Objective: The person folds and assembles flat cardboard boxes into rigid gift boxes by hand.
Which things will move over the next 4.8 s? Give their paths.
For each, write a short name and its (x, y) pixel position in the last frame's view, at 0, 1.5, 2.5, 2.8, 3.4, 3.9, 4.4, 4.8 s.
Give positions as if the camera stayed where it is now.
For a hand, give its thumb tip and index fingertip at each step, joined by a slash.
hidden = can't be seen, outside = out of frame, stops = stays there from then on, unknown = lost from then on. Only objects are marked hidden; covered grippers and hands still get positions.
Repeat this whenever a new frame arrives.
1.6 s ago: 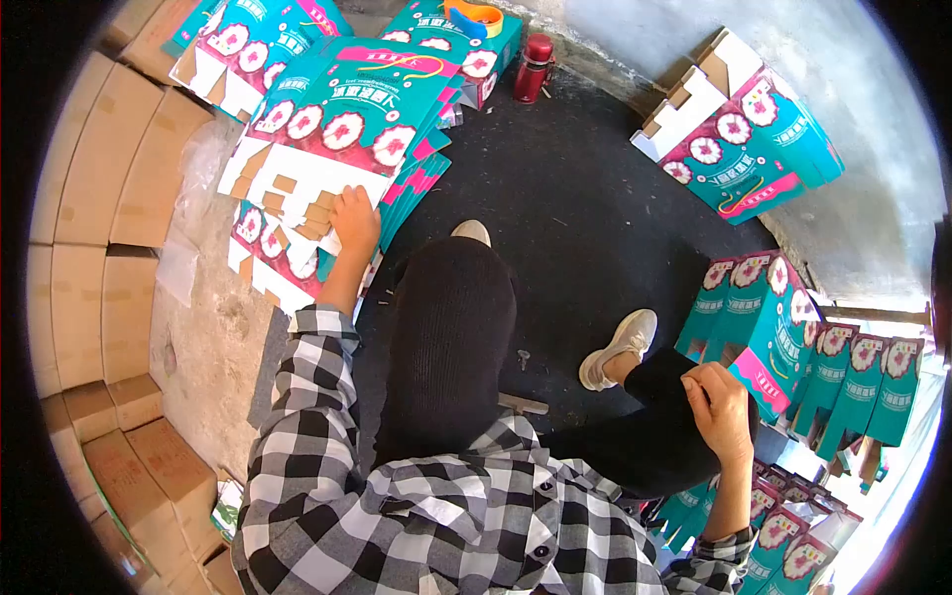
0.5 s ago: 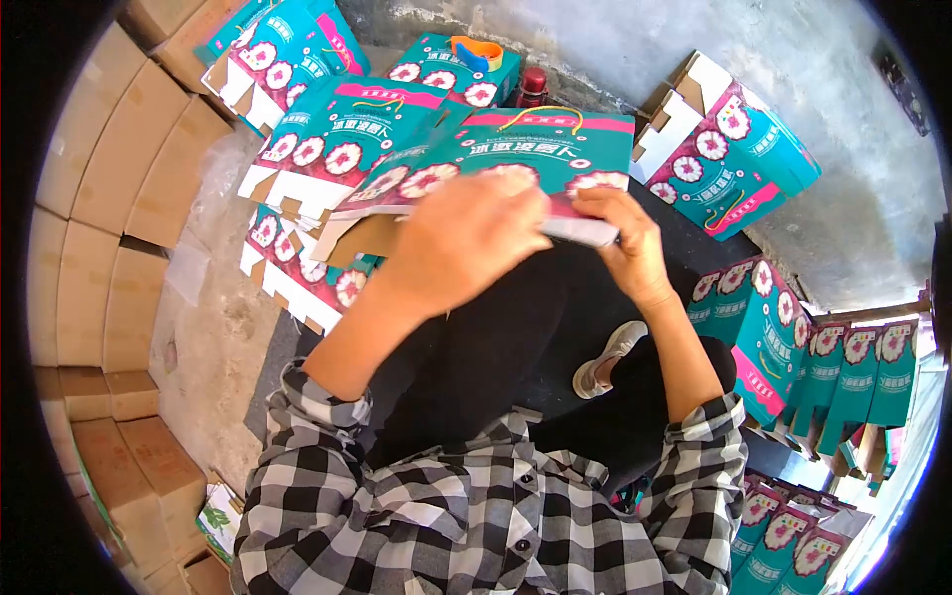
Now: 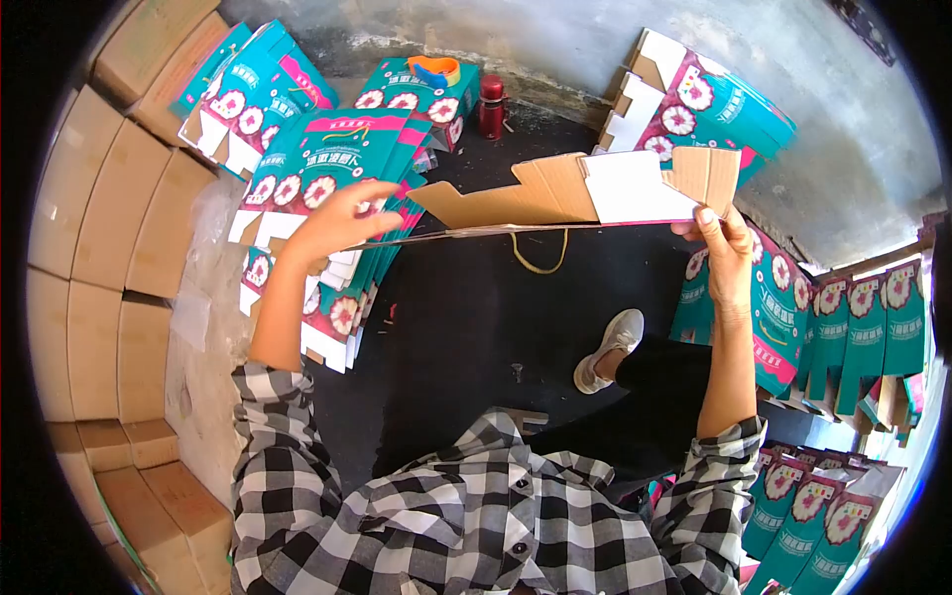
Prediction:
teal and pink cardboard gift box: (558, 201) (621, 253) (628, 276) (632, 281) (600, 267) (570, 242) stops
left hand: (395, 220)/(391, 193) (533, 302)/(550, 247) (578, 384)/(585, 336) (585, 350)/(600, 321) (555, 346)/(567, 320) (522, 280)/(521, 249) (543, 289)/(532, 254) (475, 218)/(452, 195)
right hand: (700, 209)/(692, 199) (700, 209)/(693, 183) (653, 228)/(666, 219) (658, 226)/(668, 225) (684, 243)/(683, 251) (631, 279)/(634, 241) (619, 282)/(616, 256) (669, 227)/(670, 216)

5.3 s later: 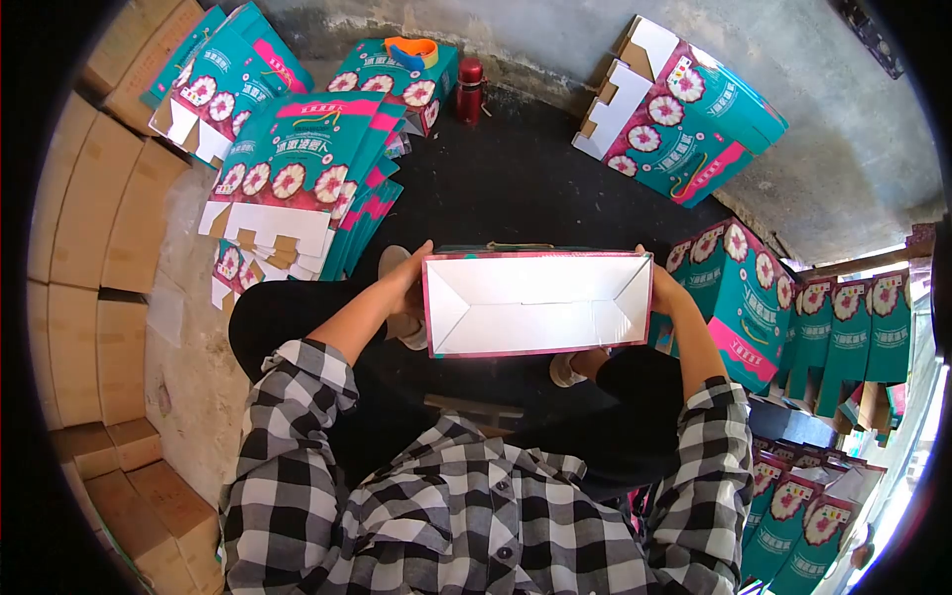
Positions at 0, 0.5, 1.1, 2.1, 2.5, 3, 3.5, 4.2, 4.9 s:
teal and pink cardboard gift box: (537, 300) (553, 189) (537, 255) (544, 267) (533, 266) (527, 263) (534, 263) (532, 266) (668, 210)
left hand: (435, 235)/(450, 267) (395, 202)/(424, 196) (425, 237)/(431, 239) (455, 269)/(446, 248) (439, 258)/(435, 239) (445, 238)/(430, 228) (458, 278)/(451, 252) (457, 275)/(450, 261) (577, 214)/(567, 187)
right hand: (639, 242)/(610, 269) (705, 212)/(661, 213) (637, 243)/(616, 250) (632, 215)/(624, 242) (617, 276)/(622, 231) (599, 270)/(599, 228) (616, 264)/(624, 231) (607, 284)/(624, 272) (736, 261)/(757, 241)

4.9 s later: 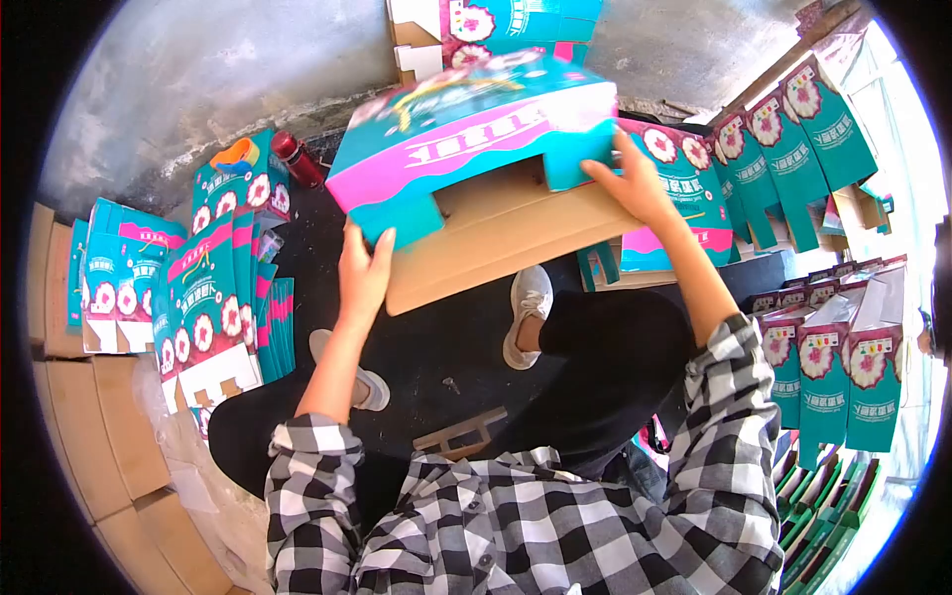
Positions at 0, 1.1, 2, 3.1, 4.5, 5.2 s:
teal and pink cardboard gift box: (483, 164) (685, 162) stops
teal and pink cardboard gift box: (205, 312) (205, 312) (205, 312) (199, 337) (398, 248) (406, 290)
left hand: (391, 232)/(372, 212) (516, 298)/(518, 265) (262, 381)/(253, 378) (213, 388)/(208, 384) (286, 332)/(299, 323) (373, 340)/(367, 317)
right hand: (586, 166)/(603, 128) (708, 189)/(725, 166) (448, 294)/(424, 265) (420, 289)/(395, 261) (491, 119)/(504, 90) (406, 277)/(409, 259)

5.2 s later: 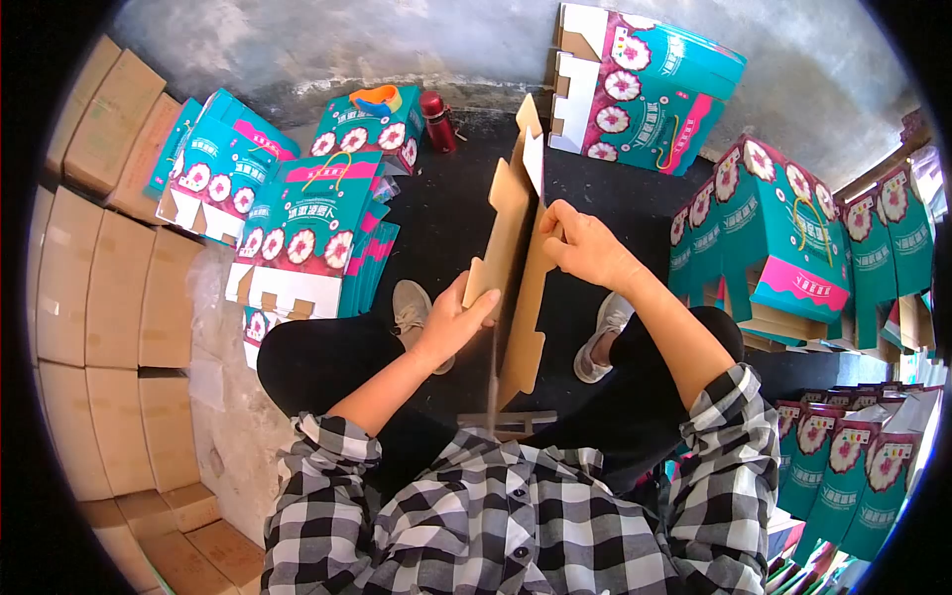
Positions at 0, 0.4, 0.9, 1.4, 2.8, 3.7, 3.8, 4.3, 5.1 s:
teal and pink cardboard gift box: (518, 268) (541, 248) (548, 264) (550, 265) (512, 253) (503, 251) (499, 251) (518, 301) (513, 252)
left hand: (491, 292)/(489, 272) (457, 304)/(459, 246) (481, 358)/(501, 292) (504, 371)/(513, 312) (454, 322)/(447, 295) (492, 313)/(471, 278) (472, 300)/(444, 264) (409, 280)/(437, 288) (394, 289)/(411, 284)
right hand: (548, 244)/(552, 232) (630, 172)/(622, 174) (614, 191)/(605, 166) (600, 166)/(601, 154) (585, 198)/(581, 217) (578, 270)/(562, 237) (575, 254)/(570, 224) (613, 218)/(604, 249) (631, 214)/(610, 226)

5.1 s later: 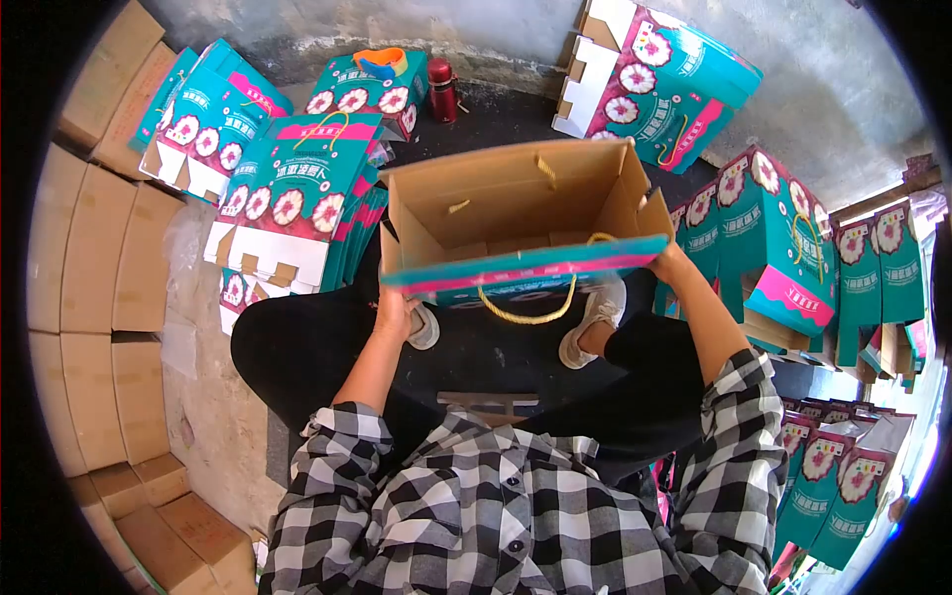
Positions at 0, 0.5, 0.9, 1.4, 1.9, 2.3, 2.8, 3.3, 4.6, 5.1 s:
teal and pink cardboard gift box: (524, 231) (534, 249) (519, 239) (521, 239) (519, 245) (515, 239) (516, 238) (518, 237) (768, 183) (836, 241)
left hand: (391, 258)/(407, 254) (442, 248)/(430, 238) (453, 249)/(438, 232) (439, 246)/(429, 229) (422, 247)/(415, 228) (405, 219)/(426, 221) (445, 255)/(431, 234) (445, 253)/(433, 236) (682, 236)/(679, 188) (787, 277)/(796, 228)
right hand: (643, 206)/(617, 215) (627, 198)/(609, 217) (581, 213)/(591, 214) (612, 172)/(610, 201) (595, 235)/(603, 195) (575, 239)/(572, 192) (579, 234)/(580, 194) (587, 280)/(587, 249) (845, 290)/(844, 278) (855, 335)/(850, 326)

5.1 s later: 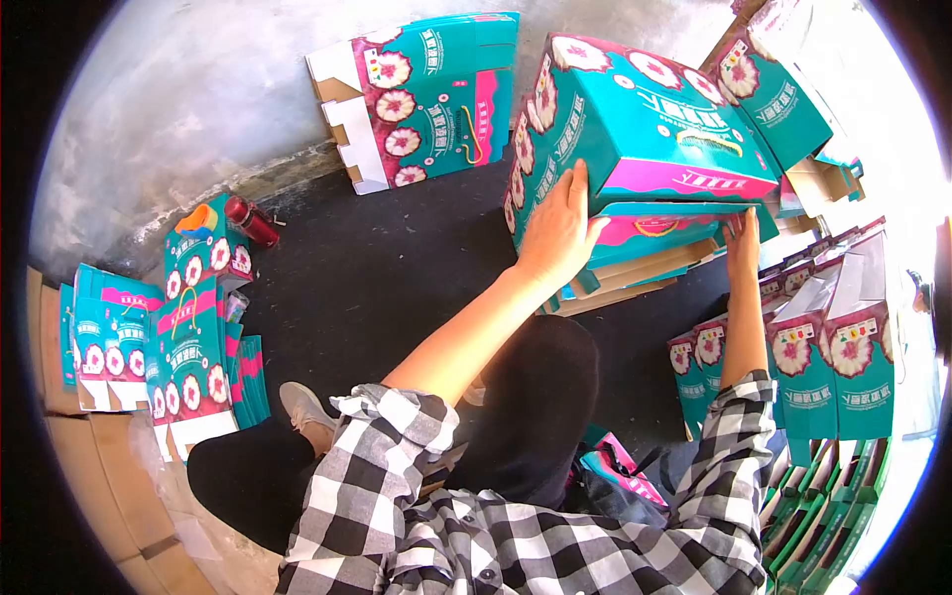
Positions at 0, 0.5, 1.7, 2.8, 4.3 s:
teal and pink cardboard gift box: (190, 369) (190, 369) (190, 369) (192, 387) (227, 327)
left hand: (603, 221)/(578, 161) (530, 293)/(536, 218) unknown

